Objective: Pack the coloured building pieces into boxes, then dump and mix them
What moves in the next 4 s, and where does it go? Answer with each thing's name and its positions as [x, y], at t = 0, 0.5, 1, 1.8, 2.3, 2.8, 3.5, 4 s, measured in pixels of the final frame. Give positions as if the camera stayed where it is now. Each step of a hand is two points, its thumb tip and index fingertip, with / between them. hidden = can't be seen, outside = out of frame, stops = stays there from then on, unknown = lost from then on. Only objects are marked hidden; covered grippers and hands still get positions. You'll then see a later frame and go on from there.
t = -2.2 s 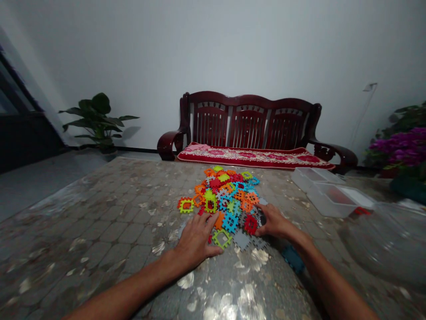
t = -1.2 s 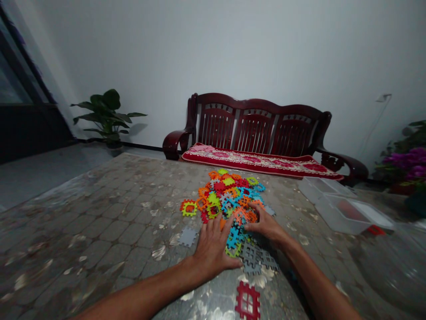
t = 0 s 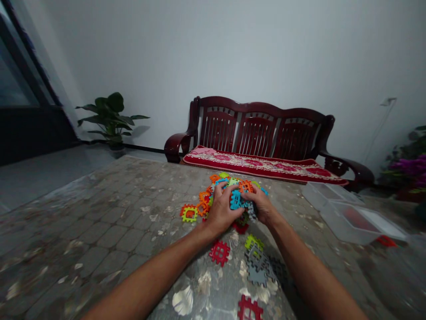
left hand: [239, 208]/[238, 187] [217, 204]/[219, 191] [190, 254]/[195, 237] [218, 257]/[220, 241] [226, 263]/[230, 241] [231, 266]/[234, 245] [255, 263]/[258, 245] [260, 271]/[269, 251]
right hand: [240, 194]/[240, 185] [246, 201]/[246, 193] [260, 276]/[254, 241] [274, 263]/[264, 240] [284, 281]/[274, 256] [324, 306]/[301, 275] outside/[253, 294] outside/[251, 299]

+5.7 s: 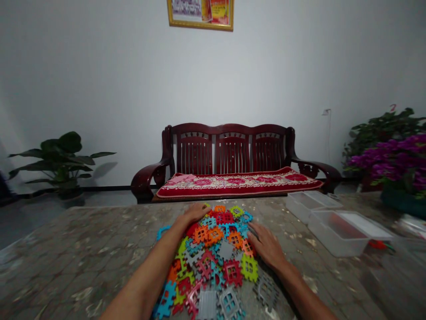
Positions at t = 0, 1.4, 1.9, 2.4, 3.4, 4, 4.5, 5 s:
pile of coloured building pieces: [213, 256] [225, 271] [223, 273] [223, 275] [199, 300] [193, 303] [204, 288] [206, 289]
right hand: [249, 233]/[247, 225] [250, 239]/[254, 217] [245, 240]/[251, 219] [244, 240]/[247, 217] [230, 256]/[214, 230] [229, 241]/[225, 248] [242, 215]/[242, 209] [242, 224]/[239, 225]

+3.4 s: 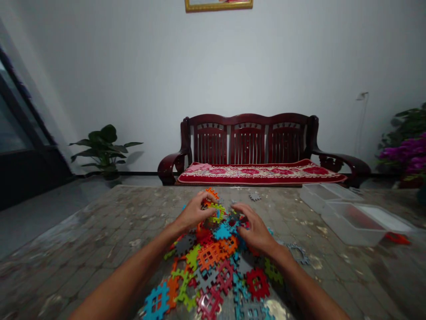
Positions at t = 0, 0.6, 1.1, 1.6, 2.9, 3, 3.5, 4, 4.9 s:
pile of coloured building pieces: [217, 258] [211, 261] [219, 254] [221, 254] [216, 253] [217, 253] [217, 251] stops
left hand: [214, 210]/[215, 205] [179, 219]/[180, 218] [173, 226]/[172, 219] [195, 206]/[198, 204] [193, 208]/[197, 207] [194, 206]/[199, 205] [179, 224]/[186, 219] [191, 223]/[189, 217] [195, 310]/[191, 254]
right hand: [242, 230]/[229, 208] [241, 219]/[238, 225] [254, 201]/[254, 196] [254, 207]/[251, 209] [250, 215]/[249, 212] [253, 212]/[250, 210] [263, 224]/[258, 218] [259, 225]/[255, 219] [249, 247]/[254, 231]

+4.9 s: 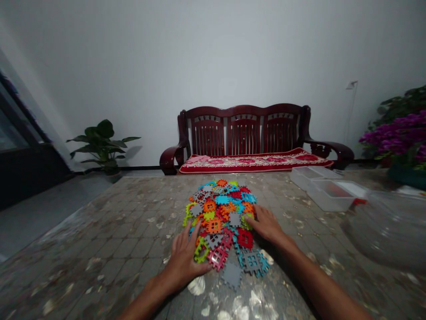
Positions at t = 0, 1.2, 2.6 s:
pile of coloured building pieces: [222, 220] [224, 212] [222, 214]
left hand: [205, 263]/[199, 225] [232, 236]/[231, 217] [213, 216]/[214, 205]
right hand: [247, 217]/[250, 206] [242, 213]/[244, 207] [239, 204]/[235, 197]

